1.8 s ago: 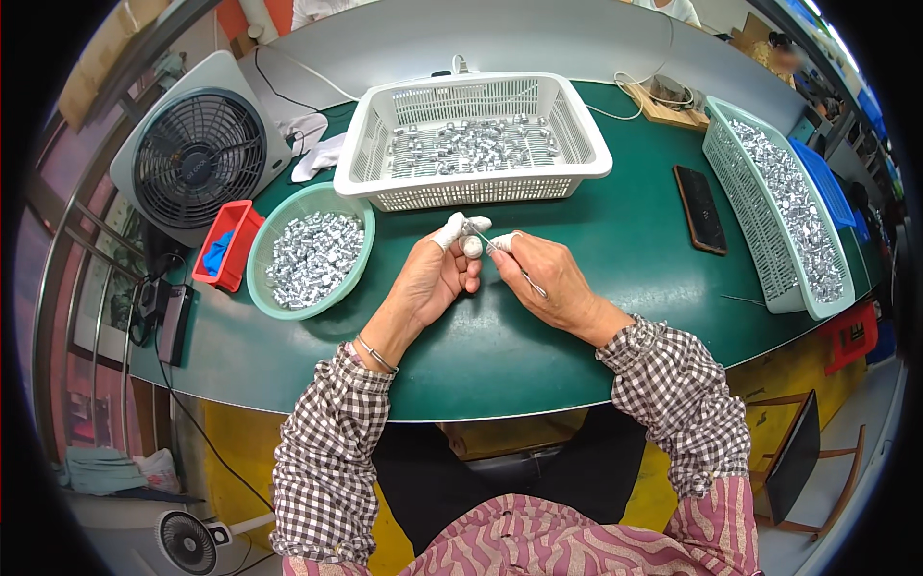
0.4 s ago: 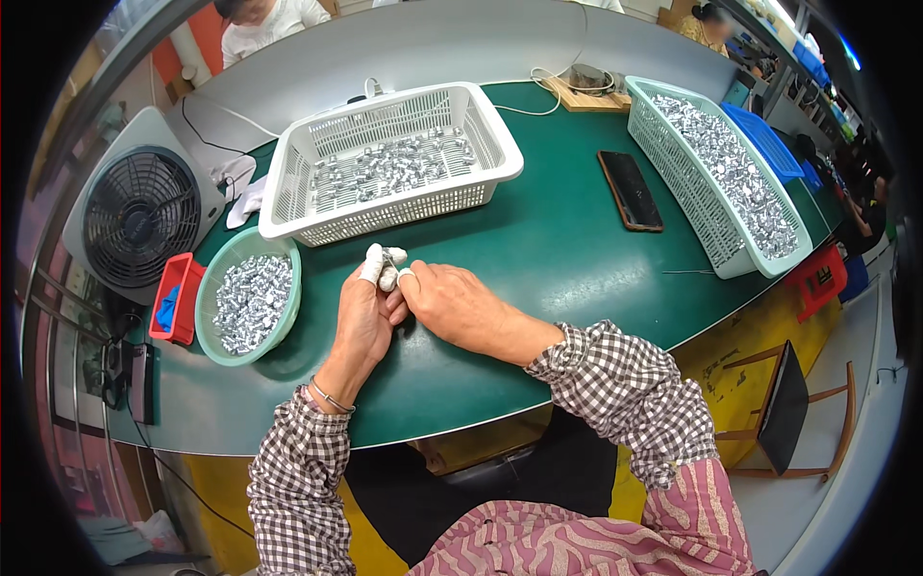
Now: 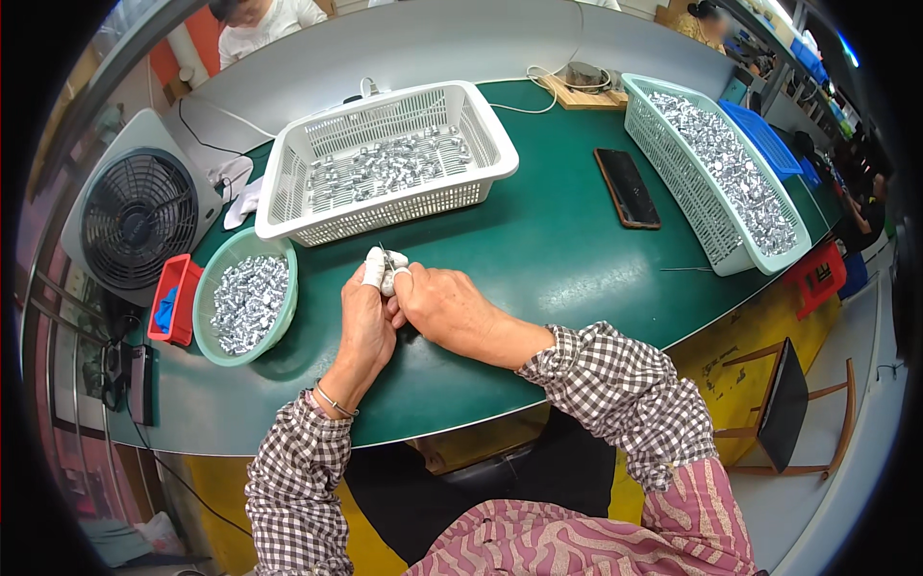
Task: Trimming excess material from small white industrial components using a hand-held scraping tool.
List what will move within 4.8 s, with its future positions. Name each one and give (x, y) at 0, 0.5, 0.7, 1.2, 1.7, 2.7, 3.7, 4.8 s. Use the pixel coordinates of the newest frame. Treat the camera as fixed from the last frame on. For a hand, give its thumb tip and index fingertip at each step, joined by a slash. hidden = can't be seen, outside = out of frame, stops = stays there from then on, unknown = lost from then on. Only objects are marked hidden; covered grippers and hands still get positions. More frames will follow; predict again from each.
thin metal scraping tool: (395, 285) (400, 295) (400, 283) (394, 279) (394, 276) (402, 273) (429, 264) (440, 256)
small silvery-white component: (388, 262) (377, 263) (391, 264) (386, 260) (389, 260) (391, 255) (376, 246) (399, 252)
left hand: (375, 252)/(403, 263) (366, 251)/(394, 257) (375, 252)/(404, 261) (369, 248)/(399, 256) (373, 249)/(403, 258) (375, 246)/(404, 249) (363, 241)/(380, 234) (390, 250)/(402, 252)
right hand: (408, 300)/(418, 296) (398, 297)/(412, 293) (403, 295)/(415, 289) (403, 301)/(414, 294) (405, 296)/(415, 289) (404, 291)/(420, 288) (417, 266)/(406, 254) (421, 257)/(414, 252)

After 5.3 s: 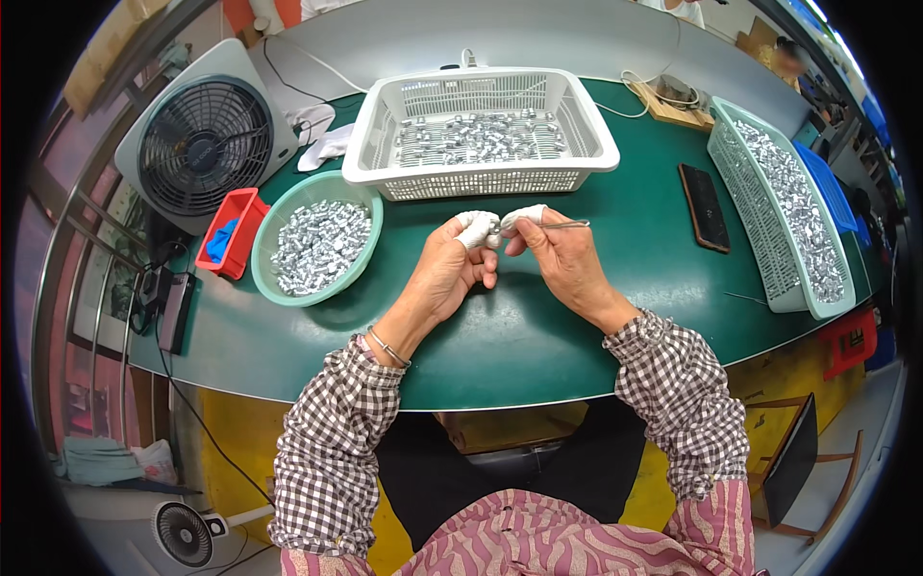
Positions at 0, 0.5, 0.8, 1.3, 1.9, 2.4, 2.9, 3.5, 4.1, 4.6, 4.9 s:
thin metal scraping tool: (542, 226) (542, 220) (541, 219) (544, 220) (544, 211) (553, 202) (546, 207) (554, 206) (549, 214) (551, 228) (537, 246)
small silvery-white component: (493, 228) (493, 226) (491, 226) (491, 225) (475, 220) hidden hidden hidden hidden hidden hidden
left hand: (486, 221)/(495, 228) (485, 222)/(495, 227) (483, 222)/(491, 226) (482, 220)/(491, 227) (467, 212)/(473, 215) (451, 216)/(437, 216) (477, 215)/(464, 211) (417, 159)/(404, 153) (329, 247)/(330, 238) (459, 209)/(475, 200) (463, 215)/(480, 205)
right hand: (517, 228)/(508, 229) (520, 220)/(507, 225) (519, 219)/(507, 226) (518, 220)/(505, 225) (525, 210)/(510, 225) (536, 199)/(526, 219) (529, 207)/(523, 221) (536, 205)/(528, 217) (526, 215)/(519, 223) (534, 215)/(524, 213) (522, 233)/(511, 226)

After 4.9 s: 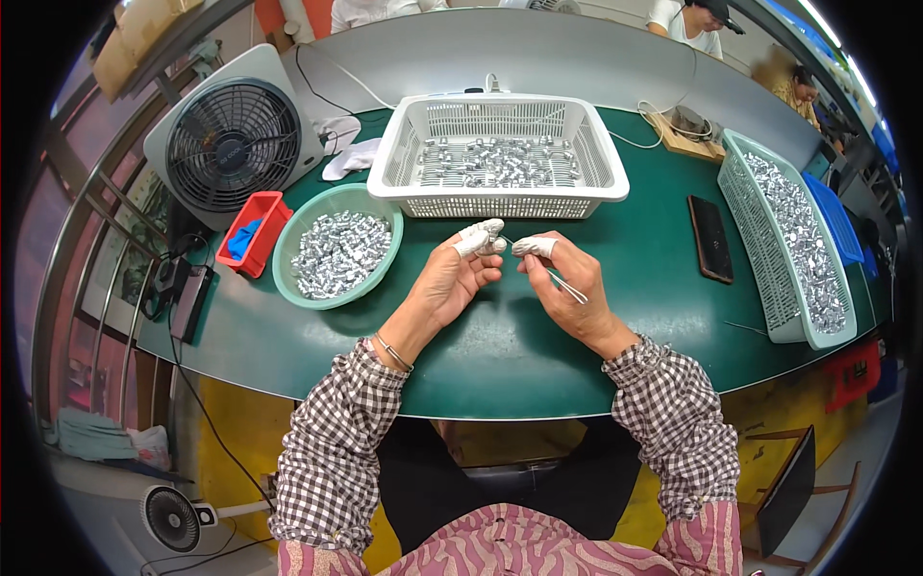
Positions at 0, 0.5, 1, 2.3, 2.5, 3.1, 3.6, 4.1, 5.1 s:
thin metal scraping tool: (547, 269) (545, 265) (542, 265) (499, 286) (505, 276) (510, 279) (502, 278) (505, 279) (508, 284)
left hand: (479, 236)/(495, 227) (488, 241)/(500, 232) (493, 243)/(501, 234) (482, 235)/(505, 252) stops
right hand: (533, 257)/(524, 249) (529, 259)/(521, 250) (527, 259)/(521, 247) (494, 286)/(509, 286) (494, 272)/(504, 279) (501, 265)/(509, 278) (500, 283)/(512, 283) (499, 275)/(516, 286) (501, 270)/(515, 280)

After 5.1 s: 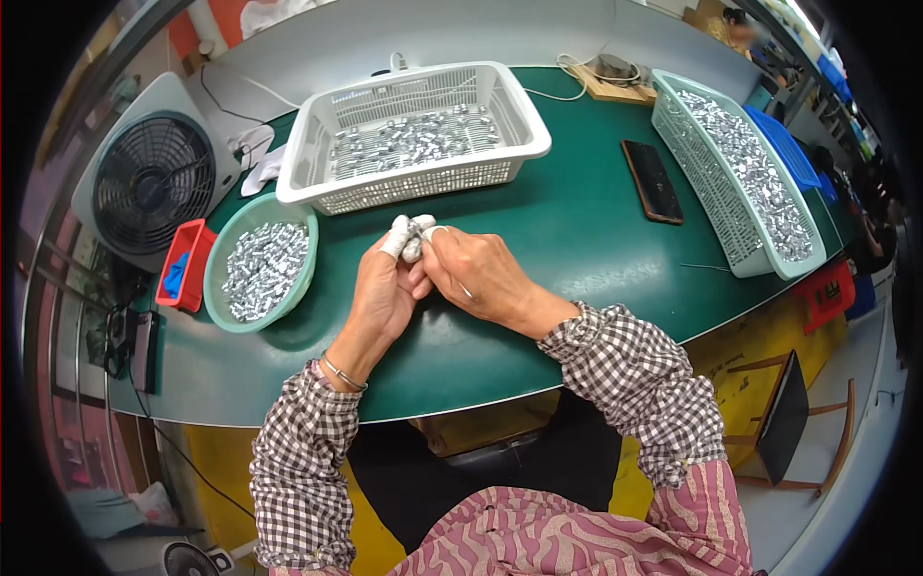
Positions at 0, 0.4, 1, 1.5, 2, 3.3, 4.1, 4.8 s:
thin metal scraping tool: (440, 265) (446, 259) (448, 259) (465, 236) (469, 233) (487, 202) (488, 200) (493, 198)
small silvery-white component: (412, 229) (422, 228) (409, 226) (406, 223) (417, 225) (388, 210) hidden hidden
left hand: (405, 218)/(437, 226) (405, 218)/(436, 229) (398, 216)/(424, 222) (389, 215)/(410, 214) (399, 220)/(420, 221) (390, 209)/(396, 212) (418, 192)/(410, 181) (300, 222)/(289, 218)
right hand: (429, 252)/(447, 259) (432, 249)/(450, 257) (433, 250)/(451, 258) (452, 229)/(446, 220) (444, 233)/(434, 231) (469, 196)/(456, 215) (469, 198)/(462, 213) (473, 197)/(463, 210)

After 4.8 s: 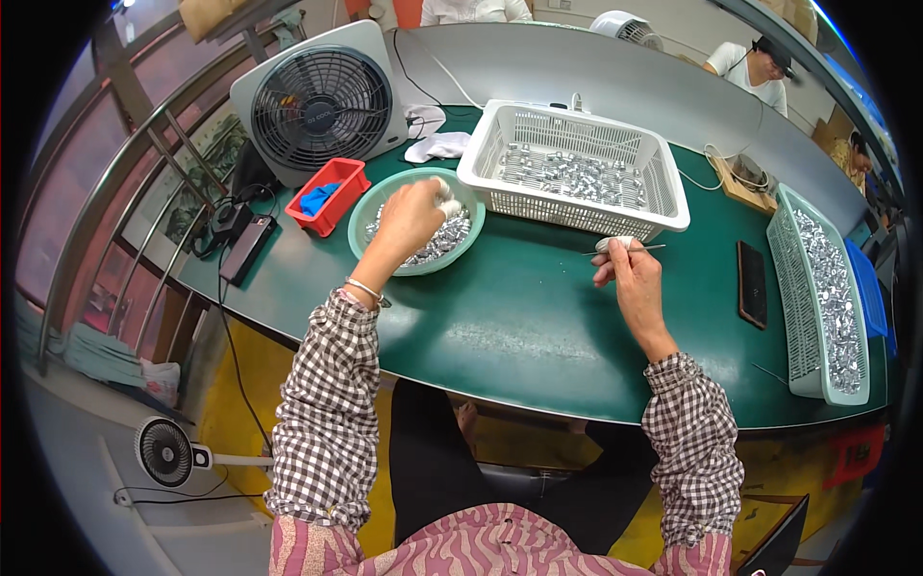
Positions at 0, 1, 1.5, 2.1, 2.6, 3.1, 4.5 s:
thin metal scraping tool: (629, 251) (635, 255) (614, 274) (611, 272) (617, 271) (613, 271) (571, 282)
small silvery-white component: hidden (574, 228) (570, 248) (574, 251) (575, 251) (576, 251) (563, 248)
left hand: (460, 204)/(449, 197) (563, 229)/(570, 222) (562, 241)/(568, 234) (569, 248)/(572, 242) (568, 248)/(570, 241) (570, 250)/(572, 243) (557, 233)/(574, 258)
right hand: (615, 244)/(601, 252) (621, 243)/(607, 250) (599, 260)/(590, 253) (595, 262)/(586, 257) (600, 259)/(590, 257) (599, 259)/(589, 257) (563, 273)/(573, 281)

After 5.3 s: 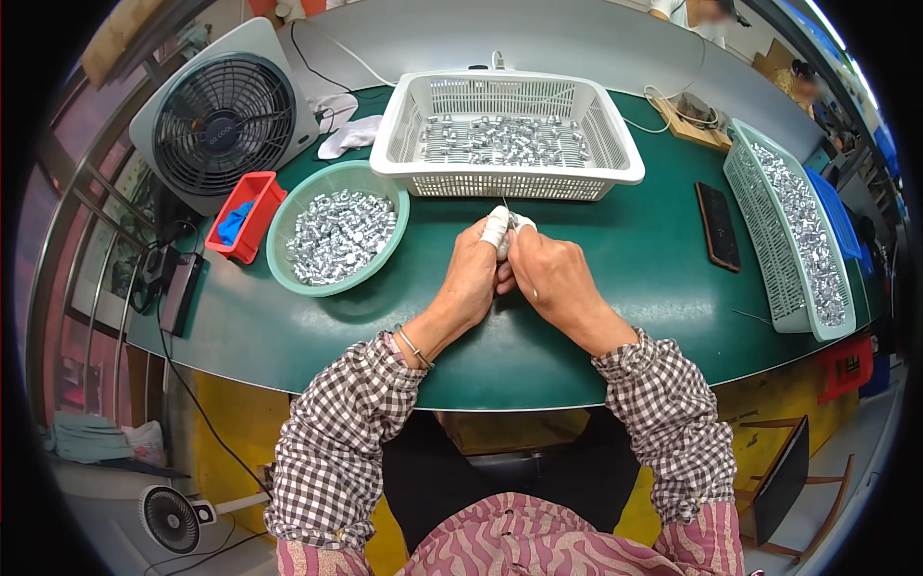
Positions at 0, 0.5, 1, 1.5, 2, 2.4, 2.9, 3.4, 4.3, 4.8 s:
thin metal scraping tool: (519, 251) (525, 259) (531, 261) (520, 256) (510, 249) (515, 256) (538, 245) (553, 226) (545, 230) (530, 232)
small silvery-white component: (511, 220) (504, 220) (498, 217) (500, 217) (502, 221) (491, 216) (493, 210) (484, 208) (501, 214) (490, 218)
left hand: (497, 211)/(524, 233) (493, 208)/(524, 225) (490, 208)/(519, 219) (489, 206)/(517, 220) (491, 209)/(519, 224) (482, 205)/(510, 217) (479, 203)/(494, 202) (473, 203)/(490, 201) (488, 202)/(502, 217) (479, 201)/(490, 227)
right hand: (512, 253)/(527, 260) (514, 251)/(527, 258) (518, 236)/(524, 248) (511, 252)/(523, 258) (511, 257)/(524, 262) (509, 256)/(524, 263) (525, 239)/(518, 222) (537, 224)/(522, 225) (530, 229)/(517, 227) (518, 237)/(518, 230)

